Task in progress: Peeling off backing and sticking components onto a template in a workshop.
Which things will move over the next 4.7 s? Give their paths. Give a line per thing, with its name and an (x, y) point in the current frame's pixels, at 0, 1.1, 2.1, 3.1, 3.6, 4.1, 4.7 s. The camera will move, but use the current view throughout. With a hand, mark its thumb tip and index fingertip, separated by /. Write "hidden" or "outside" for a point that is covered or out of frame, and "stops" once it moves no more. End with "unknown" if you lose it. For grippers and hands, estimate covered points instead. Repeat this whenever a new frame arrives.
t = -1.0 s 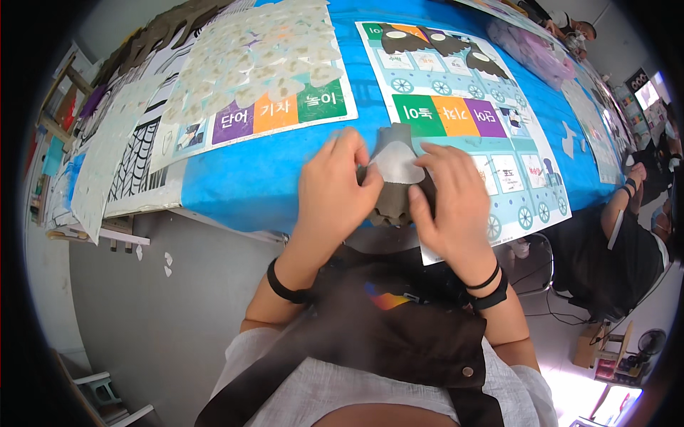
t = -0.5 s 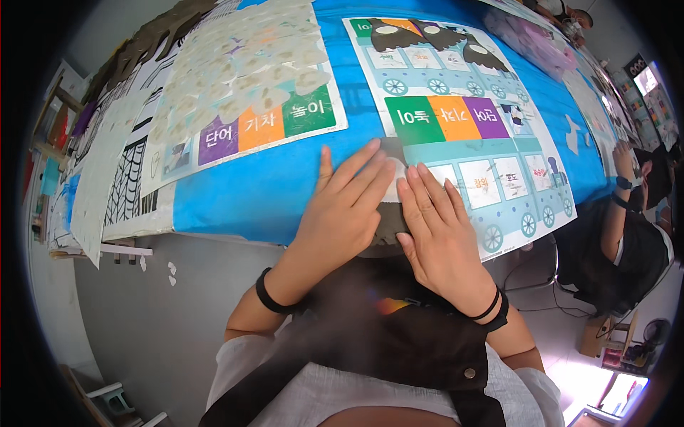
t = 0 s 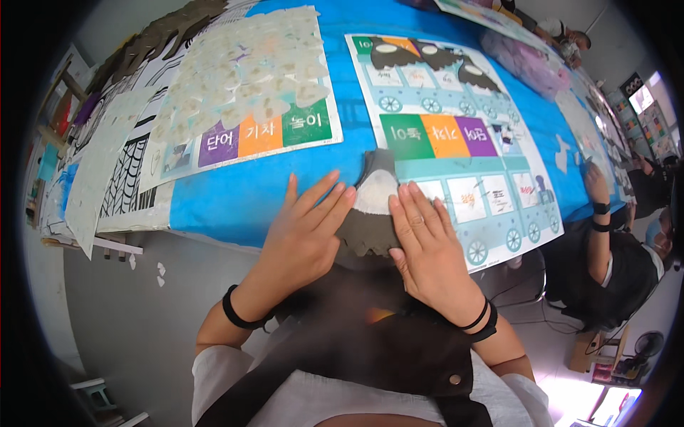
dark brown foot-shaped cutout with white oval: (477, 76) (476, 74) (382, 201) (373, 209) stops
translucent white adhesive patch: hidden hidden hidden hidden hidden (184, 106) (158, 95)
left hand: (316, 230)/(350, 191) (392, 255)/(386, 205) (219, 118)/(224, 104) (219, 116)/(219, 113) (199, 107)/(198, 106) (193, 100)/(196, 101) (147, 79)/(155, 78)
right hand: (394, 253)/(394, 199) (485, 84)/(491, 89) (422, 182)/(432, 175) (408, 199)/(428, 203) (441, 193)/(453, 194) (444, 196)/(451, 191) (458, 192)/(463, 192)

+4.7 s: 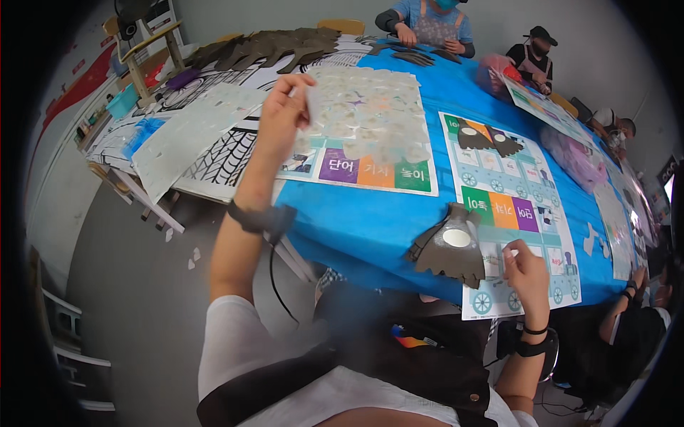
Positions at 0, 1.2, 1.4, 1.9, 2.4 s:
translucent white adhesive patch: (307, 104) (445, 274) (456, 261) (457, 264) (457, 251)
left hand: (303, 87)/(307, 89) (435, 273)/(436, 265) (436, 268)/(438, 262) (441, 270)/(443, 259) (439, 246)/(436, 241)
right hand: (503, 251)/(507, 252) (461, 286)/(467, 281) (466, 274)/(471, 269) (472, 267)/(470, 262) (476, 260)/(478, 261)

